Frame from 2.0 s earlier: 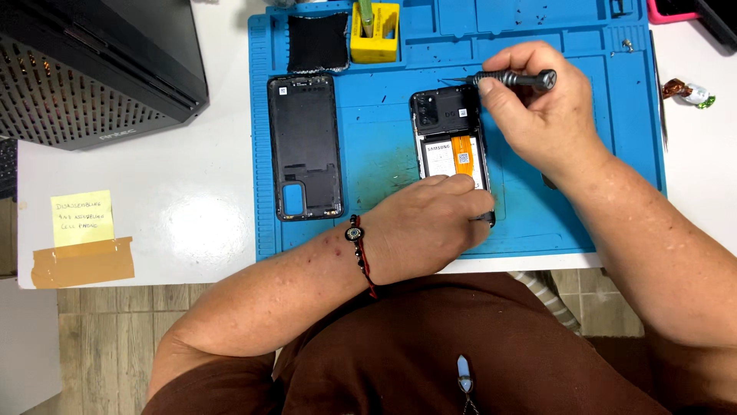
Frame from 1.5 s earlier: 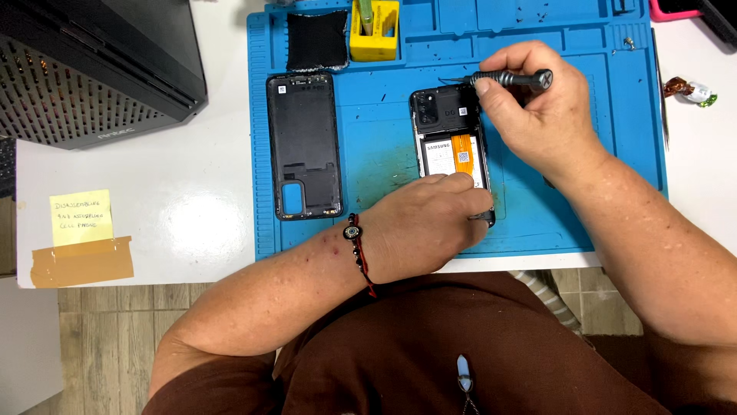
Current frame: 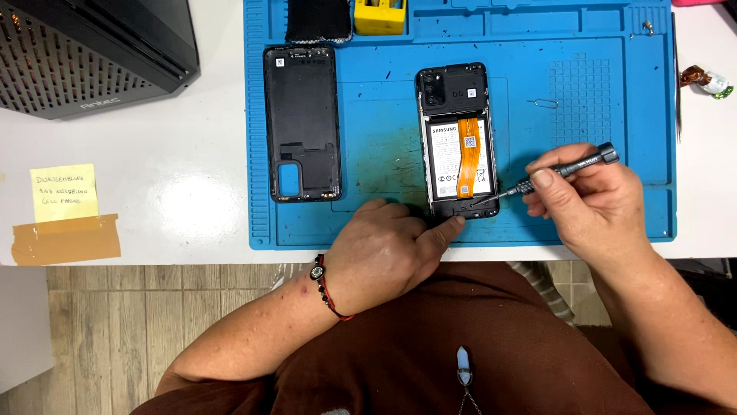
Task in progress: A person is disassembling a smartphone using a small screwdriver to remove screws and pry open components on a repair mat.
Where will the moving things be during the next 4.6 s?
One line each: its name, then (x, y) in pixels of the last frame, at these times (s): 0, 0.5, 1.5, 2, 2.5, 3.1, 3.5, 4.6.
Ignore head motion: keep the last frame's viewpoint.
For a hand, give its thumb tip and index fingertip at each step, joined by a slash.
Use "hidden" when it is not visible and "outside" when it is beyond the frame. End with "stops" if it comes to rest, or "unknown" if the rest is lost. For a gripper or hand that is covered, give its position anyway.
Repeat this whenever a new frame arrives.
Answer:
small dark metal precision screwdriver: (546, 178) (546, 179) (512, 195) (503, 202) (502, 201) (506, 189) (507, 201) (531, 10)
left hand: (439, 242)/(459, 222) (440, 244)/(459, 224) (447, 219)/(460, 212) (479, 213)/(490, 202) (516, 243)/(511, 189) (500, 227)/(510, 183) (495, 217)/(509, 197) (455, 226)/(468, 211)
right hand: (536, 173)/(533, 171) (535, 175)/(533, 171) (477, 186)/(532, 203) (460, 208)/(525, 207) (489, 222)/(527, 206) (501, 204)/(517, 189) (479, 230)/(501, 182) (511, 15)/outside

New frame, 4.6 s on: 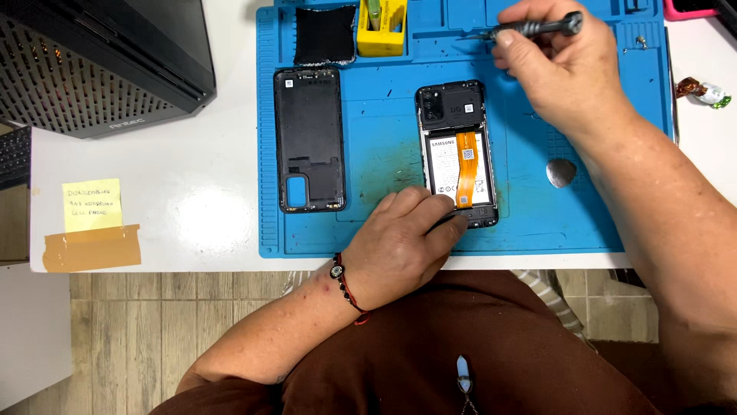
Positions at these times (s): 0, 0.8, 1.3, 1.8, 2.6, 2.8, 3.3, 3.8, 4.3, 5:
small dark metal precision screwdriver: (521, 30) (506, 40) (512, 38) (548, 141) (516, 177) (515, 179) (510, 183) (501, 196) (506, 195) (492, 210)
left hand: (453, 234)/(465, 219) (447, 231)/(458, 218) (447, 233)/(456, 218) (436, 238)/(446, 223) (434, 249)/(444, 224) (436, 249)/(445, 225) (436, 249)/(445, 225) (435, 249)/(445, 224) (434, 248)/(445, 224) (451, 230)/(442, 222)
right hand: (502, 35)/(503, 18) (488, 46)/(490, 29) (494, 41)/(495, 26) (533, 143)/(521, 147) (491, 183)/(494, 175) (489, 185)/(492, 177) (484, 189)/(489, 180) (465, 207)/(479, 189) (472, 202)/(485, 189) (445, 211)/(486, 206)

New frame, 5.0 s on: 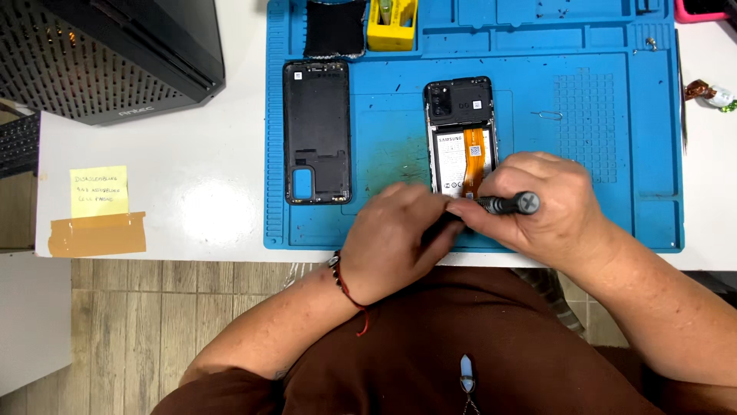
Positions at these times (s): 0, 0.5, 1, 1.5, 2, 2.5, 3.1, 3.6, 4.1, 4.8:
small dark metal precision screwdriver: (496, 205) (485, 191) (496, 190) (486, 195) (478, 195) (491, 187) (536, 171) (591, 27) (509, 22) (537, 72)
left hand: (455, 225)/(446, 217) (464, 212)/(475, 186) (494, 230)/(481, 189) (473, 208)/(488, 195) (476, 211)/(484, 196) (477, 212)/(479, 191) (451, 211)/(465, 196) (452, 221)/(462, 207) (452, 228)/(445, 218) (446, 236)/(439, 225)
right hand: (450, 206)/(491, 202) (453, 215)/(501, 193) (476, 215)/(501, 182) (490, 195)/(472, 182) (460, 223)/(491, 186) (460, 213)/(515, 184) (518, 160)/(540, 164) (575, 14)/(574, 10) (492, 28)/(494, 13) (513, 82)/(512, 60)

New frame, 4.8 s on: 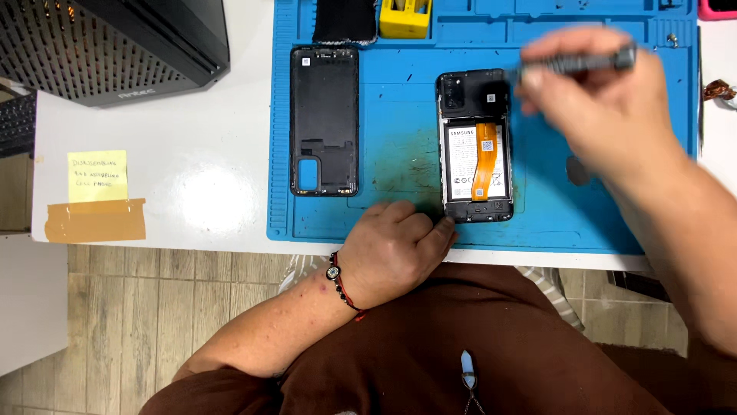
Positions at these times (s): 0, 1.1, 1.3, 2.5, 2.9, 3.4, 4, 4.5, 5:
small dark metal precision screwdriver: (557, 67) (517, 207) (516, 208) (491, 213) (464, 194) (498, 210) (468, 187) (464, 197) (470, 198)
left hand: (454, 232)/(448, 221) (449, 231)/(443, 228) (448, 233)/(445, 226) (453, 233)/(446, 224) (456, 209)/(444, 197) (475, 213)/(460, 224) (457, 206)/(462, 194) (466, 216)/(458, 197) (460, 215)/(462, 198)
right hand: (531, 76)/(531, 53) (502, 218)/(499, 194) (501, 218)/(499, 196) (468, 222)/(471, 213) (424, 187)/(473, 203) (490, 221)/(464, 210) (449, 214)/(440, 179) (439, 221)/(494, 195) (446, 218)/(495, 196)

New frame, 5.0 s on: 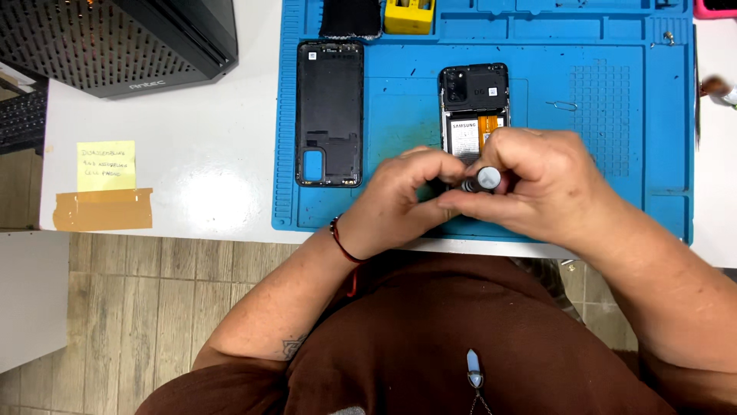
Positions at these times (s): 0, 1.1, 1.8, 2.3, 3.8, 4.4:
small dark metal precision screwdriver: (471, 184) (579, 6) (558, 3) (558, 108) (518, 172) (518, 175)
left hand: (461, 202)/(463, 184) (450, 217)/(452, 195) (449, 218)/(451, 195) (441, 202)/(439, 178) (437, 191)/(435, 189) (441, 196)/(440, 189)
right hand: (447, 205)/(495, 182) (565, 0)/outside (543, 2)/outside (540, 116)/(530, 105) (507, 181)/(505, 161) (509, 185)/(501, 166)

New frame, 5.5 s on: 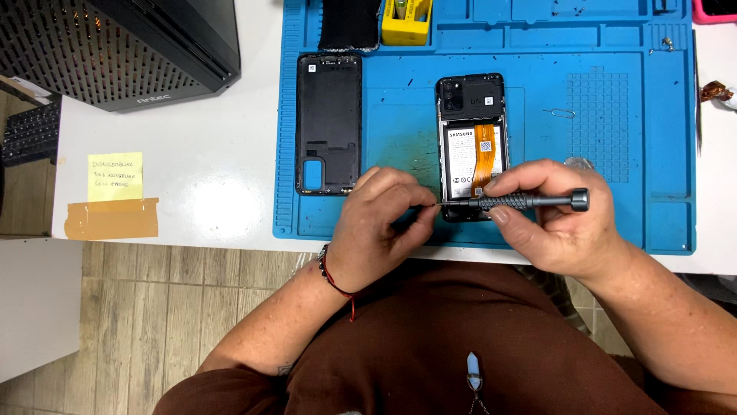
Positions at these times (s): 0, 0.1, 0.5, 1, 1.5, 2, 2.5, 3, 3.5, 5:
small dark metal precision screwdriver: (514, 202) (515, 203) (512, 212) (524, 208) (540, 213) (542, 207) (540, 203) (541, 200) (540, 198) (544, 207)
left hand: (435, 207)/(434, 204) (435, 208)/(434, 205) (437, 210)/(436, 205) (435, 207)/(436, 204) (448, 228)/(448, 228) (450, 239)/(451, 235) (449, 241)/(451, 237) (449, 241)/(451, 237) (449, 239)/(451, 235) (455, 242)/(454, 243)
right hand: (494, 211)/(494, 190) (495, 213)/(497, 189) (489, 218)/(494, 197) (503, 214)/(507, 195) (522, 217)/(525, 202) (528, 207)/(528, 196) (524, 203)/(525, 194) (526, 201)/(527, 192) (523, 197)/(525, 192) (519, 205)/(524, 198)

